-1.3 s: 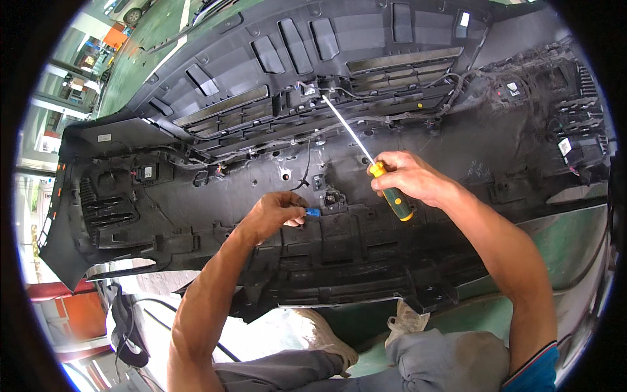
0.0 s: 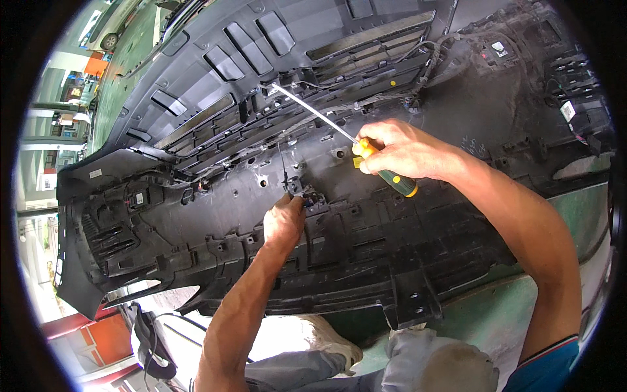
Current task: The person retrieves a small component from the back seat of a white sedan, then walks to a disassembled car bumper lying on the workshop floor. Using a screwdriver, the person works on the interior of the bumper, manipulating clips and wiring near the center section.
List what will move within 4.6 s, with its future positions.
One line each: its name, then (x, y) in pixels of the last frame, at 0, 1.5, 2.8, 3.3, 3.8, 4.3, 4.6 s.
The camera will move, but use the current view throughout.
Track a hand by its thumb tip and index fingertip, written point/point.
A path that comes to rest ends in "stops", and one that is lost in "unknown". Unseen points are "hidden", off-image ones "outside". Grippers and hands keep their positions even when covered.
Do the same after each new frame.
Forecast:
yellow and green screwdriver: (363, 148) (370, 155) (210, 332) (210, 337) (211, 335) (211, 329) (210, 329)
small blue wired connector: (298, 201) (308, 202) (315, 200) stops
black car bumper: (296, 171) (296, 171) (240, 203) (242, 198) (248, 194) stops
left hand: (303, 209)/(300, 203) (293, 226)/(299, 202) (194, 323)/(193, 318) (205, 322)/(190, 320) (203, 320)/(190, 318) (205, 311)/(191, 311) (204, 310)/(189, 311)
right hand: (368, 167)/(369, 158) (372, 174)/(371, 160) (326, 198)/(345, 200) stops

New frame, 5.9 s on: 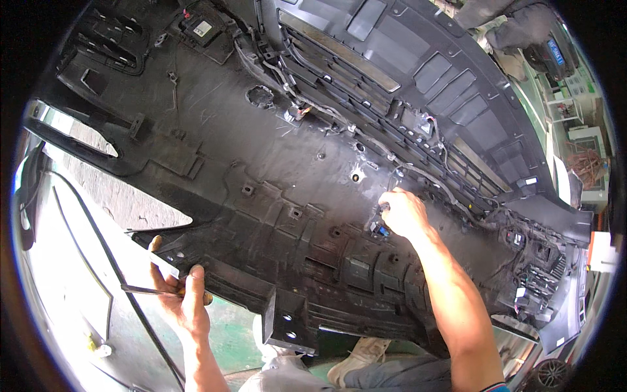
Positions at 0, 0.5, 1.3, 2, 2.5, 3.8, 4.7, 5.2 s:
yellow and green screwdriver: (180, 293) (180, 297) (182, 298) (184, 298) (181, 299) (167, 312) (330, 335) (312, 335)
left hand: (196, 266)/(156, 237) (197, 267)/(153, 240) (198, 271)/(155, 242) (201, 271)/(160, 243) (196, 271)/(156, 244) (158, 279)/(134, 257) (373, 303)/(344, 246) (325, 310)/(324, 256)
right hand: (388, 212)/(383, 202) (398, 211)/(397, 201) (394, 211)/(400, 206) (405, 205)/(404, 204) (398, 204)/(395, 206) (402, 221)/(406, 217) (331, 370)/(314, 316) (281, 332)/(264, 297)

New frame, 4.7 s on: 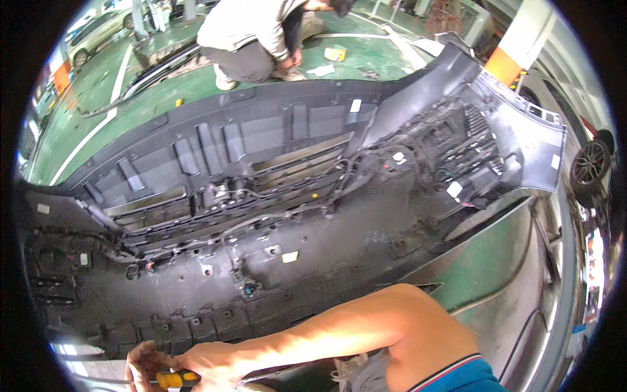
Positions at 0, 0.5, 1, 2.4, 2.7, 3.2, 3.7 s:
yellow and green screwdriver: (168, 379) (170, 383) (172, 386) (226, 310) (208, 305) (256, 331) (393, 375)
left hand: (130, 355)/(150, 338) (154, 367)/(153, 346) (175, 384)/(153, 355) outside outside outside outside
right hand: outside/(175, 375) outside/(184, 379) outside/(187, 388) (239, 322)/(244, 306) (219, 316)/(223, 303) (255, 347)/(273, 336) (400, 390)/(404, 382)

